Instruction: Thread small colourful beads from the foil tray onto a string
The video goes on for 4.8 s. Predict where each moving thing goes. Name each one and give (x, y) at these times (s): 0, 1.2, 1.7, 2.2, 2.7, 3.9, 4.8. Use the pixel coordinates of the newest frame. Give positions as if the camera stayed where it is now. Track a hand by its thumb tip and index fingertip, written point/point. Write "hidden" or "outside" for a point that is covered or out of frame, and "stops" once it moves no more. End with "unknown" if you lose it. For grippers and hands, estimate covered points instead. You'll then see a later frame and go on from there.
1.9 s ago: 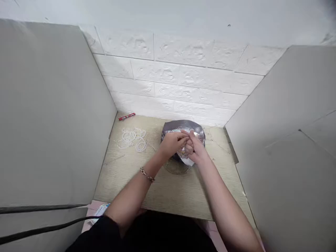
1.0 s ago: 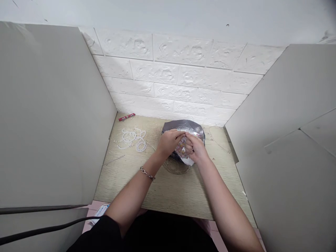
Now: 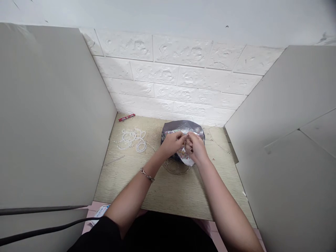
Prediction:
left hand: (187, 136)/(184, 143) (185, 132)/(183, 140) (185, 133)/(183, 138) (186, 136)/(188, 140) (184, 134)/(185, 138) stops

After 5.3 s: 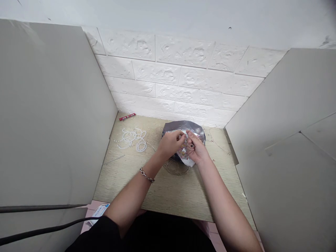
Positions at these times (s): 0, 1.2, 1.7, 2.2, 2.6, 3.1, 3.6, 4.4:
left hand: (185, 136)/(186, 138) (185, 136)/(185, 139) (186, 135)/(185, 143) (187, 134)/(181, 143) (185, 132)/(183, 139) (186, 135)/(180, 142) (185, 137)/(186, 139) (190, 136)/(185, 143)

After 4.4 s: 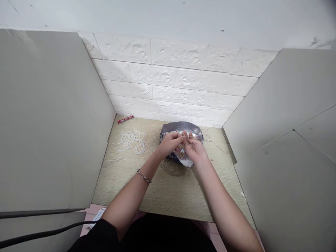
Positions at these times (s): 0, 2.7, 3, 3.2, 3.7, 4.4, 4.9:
thin beading string: (185, 138) (182, 132) (182, 132) (186, 137) (188, 142) (190, 144) (191, 145)
left hand: (187, 137)/(183, 144) (183, 132)/(180, 139) (183, 133)/(181, 140) (187, 137)/(184, 143) (189, 143)/(190, 145) (189, 145)/(191, 144) (191, 147)/(192, 148)

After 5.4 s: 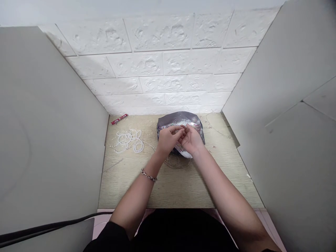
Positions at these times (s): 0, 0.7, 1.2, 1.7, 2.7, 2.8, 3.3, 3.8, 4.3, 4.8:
thin beading string: (184, 129) (179, 127) (179, 126) stops
left hand: (183, 130)/(185, 130) (179, 128)/(180, 127) (177, 128)/(179, 127) (176, 128)/(176, 127) (177, 128)/(177, 127) (177, 128)/(178, 126) stops
right hand: (186, 124)/(184, 127) (180, 125)/(183, 130) stops

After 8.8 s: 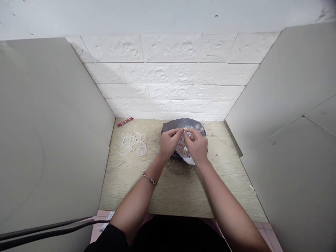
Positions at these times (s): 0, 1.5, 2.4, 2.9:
thin beading string: (184, 130) (184, 132) (183, 138) (183, 132)
left hand: (184, 130)/(185, 130) (182, 128)/(187, 138) (180, 137)/(182, 145) (183, 133)/(182, 141)
right hand: (185, 133)/(184, 132) (186, 134)/(185, 139) (224, 38)/(217, 70) (186, 130)/(184, 139)

